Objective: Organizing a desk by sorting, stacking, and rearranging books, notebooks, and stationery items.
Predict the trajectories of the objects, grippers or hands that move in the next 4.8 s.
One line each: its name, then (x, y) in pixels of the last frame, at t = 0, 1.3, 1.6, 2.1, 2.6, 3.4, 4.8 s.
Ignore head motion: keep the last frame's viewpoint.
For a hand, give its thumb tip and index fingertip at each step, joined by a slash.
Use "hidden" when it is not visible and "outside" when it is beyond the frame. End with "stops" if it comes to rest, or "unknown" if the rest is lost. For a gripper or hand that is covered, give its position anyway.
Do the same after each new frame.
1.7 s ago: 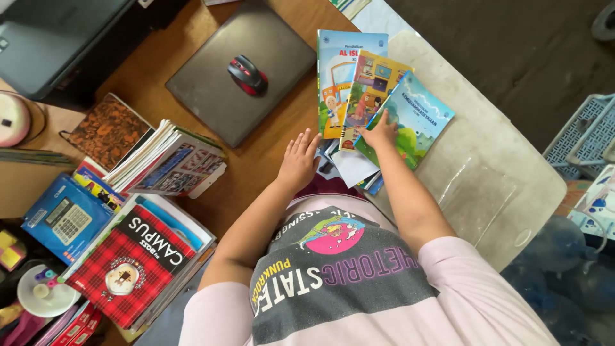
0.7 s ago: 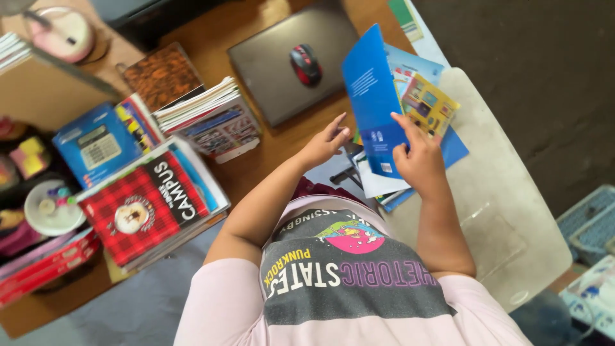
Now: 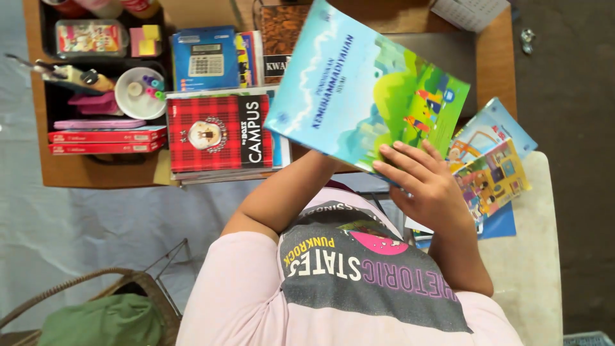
blue-green Kemuhammadiyahan textbook: (367, 94) (207, 105) (215, 109) (232, 115) (232, 119) (229, 122) (172, 86)
left hand: (346, 90)/(363, 97) (151, 129)/(167, 126) (141, 129)/(158, 126) (184, 139)/(177, 132) (189, 149)/(179, 143) (181, 147)/(174, 141) (126, 121)/(135, 128)
right hand: (386, 178)/(373, 165) (264, 114)/(268, 95) (267, 117)/(272, 100) (273, 128)/(285, 115) (275, 126)/(287, 117) (280, 135)/(287, 121) (266, 145)/(286, 126)

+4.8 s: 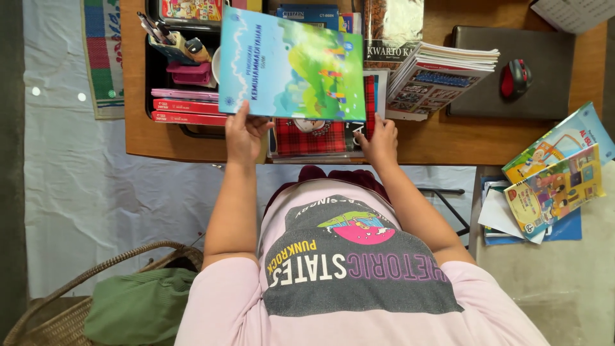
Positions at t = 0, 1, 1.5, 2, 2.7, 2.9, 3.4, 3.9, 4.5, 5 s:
blue-green Kemuhammadiyahan textbook: (292, 67) (329, 106) (331, 105) (333, 105) (331, 105) (331, 105) (327, 110) (344, 105) stops
red plaid Campus notebook: (317, 130) (317, 130) (308, 151) (312, 147) (264, 112) (258, 107) (238, 61) (321, 75) outside (377, 11)
left hand: (244, 100)/(250, 107) (285, 152)/(273, 138) (285, 143)/(275, 133) (288, 139)/(278, 123) (249, 116)/(231, 109) (251, 116)/(232, 108) (209, 91)/(176, 83) (275, 71)/(259, 58) (341, 43)/(324, 9) (363, 24)/outside
right hand: (356, 134)/(377, 117) (373, 124)/(383, 113) (376, 124)/(384, 111) (379, 123)/(386, 110) (378, 122)/(385, 108) (378, 122)/(385, 109) (373, 128)/(381, 115) (363, 127)/(361, 120) (369, 114)/(369, 106) (392, 134)/(389, 127)

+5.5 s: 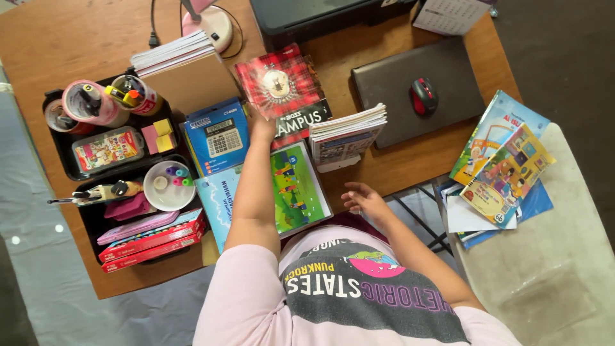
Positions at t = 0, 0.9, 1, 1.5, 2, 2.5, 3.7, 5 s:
yellow illustrated textbook: (508, 176) (508, 176) (515, 173) (517, 174) (464, 167) (450, 145) (258, 194) (261, 193)
left hand: (276, 118)/(246, 102) (432, 139)/(444, 129) (442, 152)/(452, 141) (447, 174)/(447, 166) (484, 146)/(443, 141) (435, 165)/(437, 145) (218, 217)/(208, 211) (229, 219)/(204, 206)
right hand: (349, 193)/(347, 184) (462, 177)/(486, 173) (462, 175)/(490, 172) (476, 188)/(489, 175) (482, 199)/(474, 185) (447, 190)/(439, 198) (299, 192)/(301, 173) (302, 186)/(317, 173)

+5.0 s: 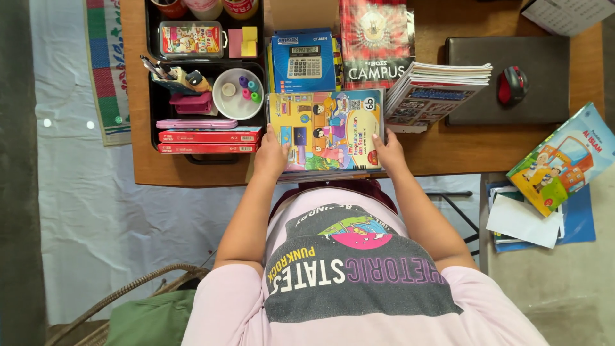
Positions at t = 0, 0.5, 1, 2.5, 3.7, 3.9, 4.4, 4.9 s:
yellow illustrated textbook: (326, 131) (328, 131) (313, 131) (313, 131) (313, 131) hidden hidden hidden
Al Islam textbook: (561, 160) (561, 160) (561, 160) (602, 162) (378, 130) (340, 133) (321, 130) (322, 134)
left hand: (287, 145)/(268, 125) (288, 142)/(273, 120) (388, 146)/(390, 115) (492, 175)/(496, 155) (299, 128)/(297, 113) (272, 135)/(267, 121) (266, 136)/(261, 126) (282, 143)/(266, 124)
right hand: (370, 135)/(385, 129) (379, 137)/(385, 131) (465, 153)/(478, 143) (589, 191)/(585, 198) (433, 156)/(428, 139) (389, 148)/(386, 131) (359, 135)/(372, 120) (369, 140)/(383, 117)

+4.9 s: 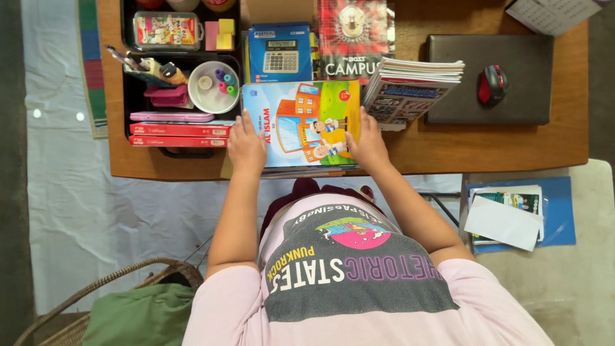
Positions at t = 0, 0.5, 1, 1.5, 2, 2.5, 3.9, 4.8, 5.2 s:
blue folder with papers and white envelope: (516, 216) (516, 216) (516, 216) (516, 216) (498, 220) (505, 216) (505, 218) (512, 220) (512, 220)
clear plastic sleeve: (550, 331) (550, 331) (550, 331) (550, 331) (550, 331) (543, 340) (513, 227) (520, 226) (520, 226)
left hand: (261, 133)/(243, 112) (343, 124)/(333, 96) (457, 155)/(471, 126) (487, 198)/(515, 181) (463, 200)/(464, 182) (464, 196)/(470, 177) (474, 207)/(476, 195) (369, 138)/(372, 118) (308, 135)/(311, 118)
right hand: (349, 131)/(363, 107) (412, 140)/(435, 118) (501, 184)/(532, 177) (487, 233)/(509, 239) (498, 246)/(501, 251) (509, 307)/(532, 313) (493, 244)/(504, 249) (420, 142)/(424, 131) (392, 131)/(397, 126)

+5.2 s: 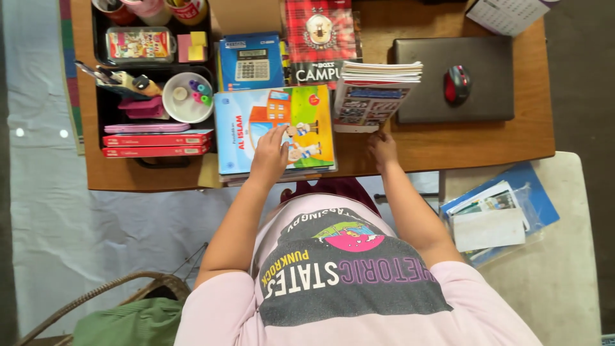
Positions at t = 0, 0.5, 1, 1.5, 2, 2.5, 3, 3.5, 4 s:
black stationery organizer tray: (156, 67) (156, 67) (156, 67) (156, 67) (156, 67) (156, 67) (156, 67) (176, 78) (166, 77)
left hand: (286, 143)/(287, 127) (283, 153)/(272, 131) (238, 143)/(214, 131) (238, 144)/(213, 136) (232, 134)/(209, 120) (163, 127)/(136, 109) (129, 128)/(116, 111) (129, 127)/(130, 121) (120, 130)/(117, 119)
right hand: (370, 136)/(376, 131) (367, 134)/(376, 128) (310, 130)/(326, 126) (307, 133)/(323, 125) (302, 128)/(306, 109) (222, 120)/(222, 103) (218, 100)/(221, 97) (232, 111)/(238, 104) (226, 111)/(230, 103)

